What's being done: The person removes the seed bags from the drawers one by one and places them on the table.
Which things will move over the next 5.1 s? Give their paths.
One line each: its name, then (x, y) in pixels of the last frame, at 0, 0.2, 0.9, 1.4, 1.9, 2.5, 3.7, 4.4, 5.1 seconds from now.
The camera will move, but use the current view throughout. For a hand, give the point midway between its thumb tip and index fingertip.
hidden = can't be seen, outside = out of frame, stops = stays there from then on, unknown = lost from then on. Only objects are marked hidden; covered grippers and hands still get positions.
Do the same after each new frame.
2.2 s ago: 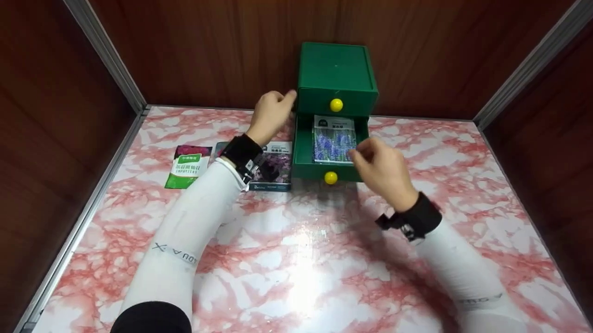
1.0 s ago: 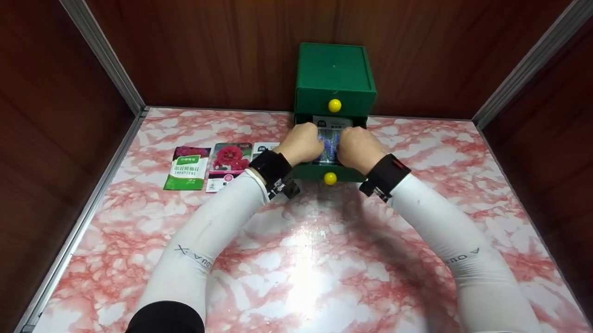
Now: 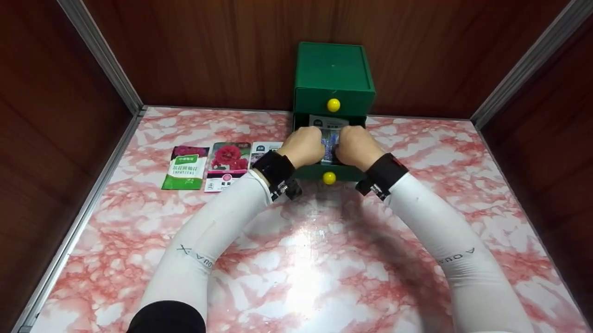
lavender seed packet: (330, 142) (329, 141) (331, 139) (332, 140) (335, 142) (344, 145) (386, 152) (412, 151) (408, 163)
left hand: (321, 146) (321, 145) (319, 142) (323, 146) (325, 148) (333, 147) (374, 159) (402, 172) (404, 187)
right hand: (347, 146) (347, 145) (352, 138) (353, 141) (356, 138) (367, 141) (408, 148) (432, 146) (427, 157)

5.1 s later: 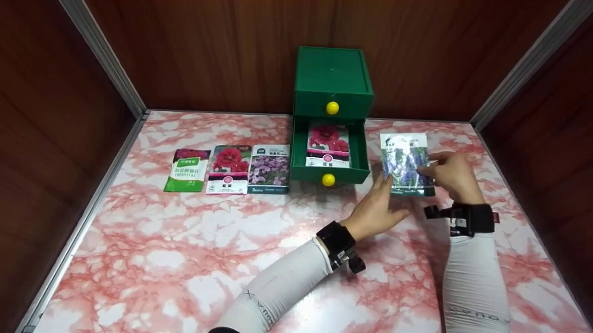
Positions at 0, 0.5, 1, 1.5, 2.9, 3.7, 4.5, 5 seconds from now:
lavender seed packet: (407, 165) (390, 171) (380, 168) (378, 169) (377, 172) (373, 177) stops
left hand: (403, 189) (389, 192) (381, 188) (375, 191) (374, 197) (363, 212) (338, 153) (325, 149)
right hand: (426, 159) (408, 167) (397, 168) (395, 170) (393, 166) (395, 153) (373, 141) (350, 145)

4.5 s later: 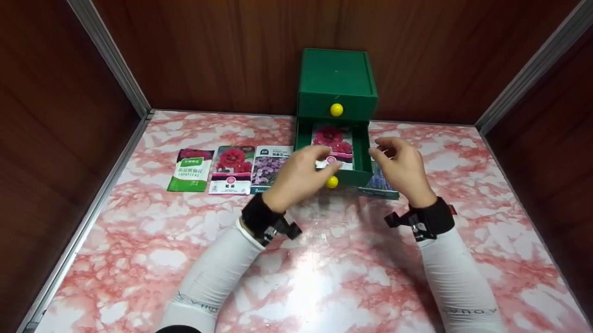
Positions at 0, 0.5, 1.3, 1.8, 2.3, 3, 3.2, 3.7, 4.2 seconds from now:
left hand: (341, 155) (329, 151) (327, 157) (328, 160) (327, 157) (318, 145) (318, 146) (322, 144) (327, 147)
right hand: (377, 143) (354, 147) (354, 154) (352, 156) (352, 154) (350, 138) (354, 137) (358, 142) (364, 145)

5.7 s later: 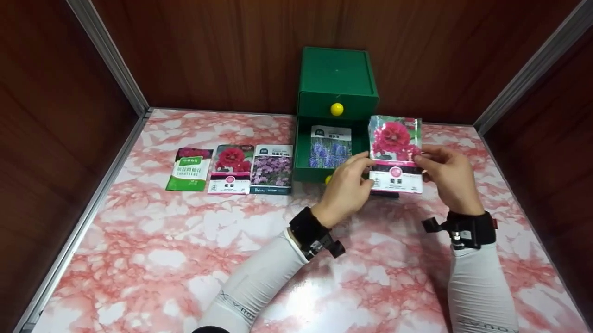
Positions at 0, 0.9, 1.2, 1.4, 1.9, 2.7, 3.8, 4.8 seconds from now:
red flower seed packet: (396, 154) (424, 157) (422, 162) (420, 166) (419, 172) (418, 175) (412, 178) (412, 178)
left hand: (378, 168) (415, 195) (418, 200) (418, 204) (418, 209) (415, 213) (420, 192) (345, 141)
right hand: (420, 150) (444, 152) (443, 158) (442, 161) (441, 167) (438, 170) (434, 155) (386, 143)

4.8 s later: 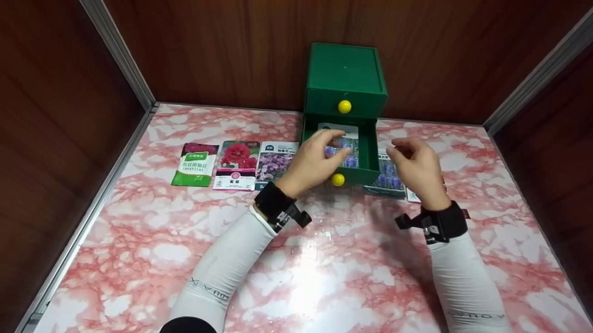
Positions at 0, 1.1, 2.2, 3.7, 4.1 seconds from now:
left hand: (352, 139) (337, 150) (340, 153) (327, 131) (327, 132)
right hand: (394, 141) (358, 150) (356, 153) (361, 139) (364, 133)

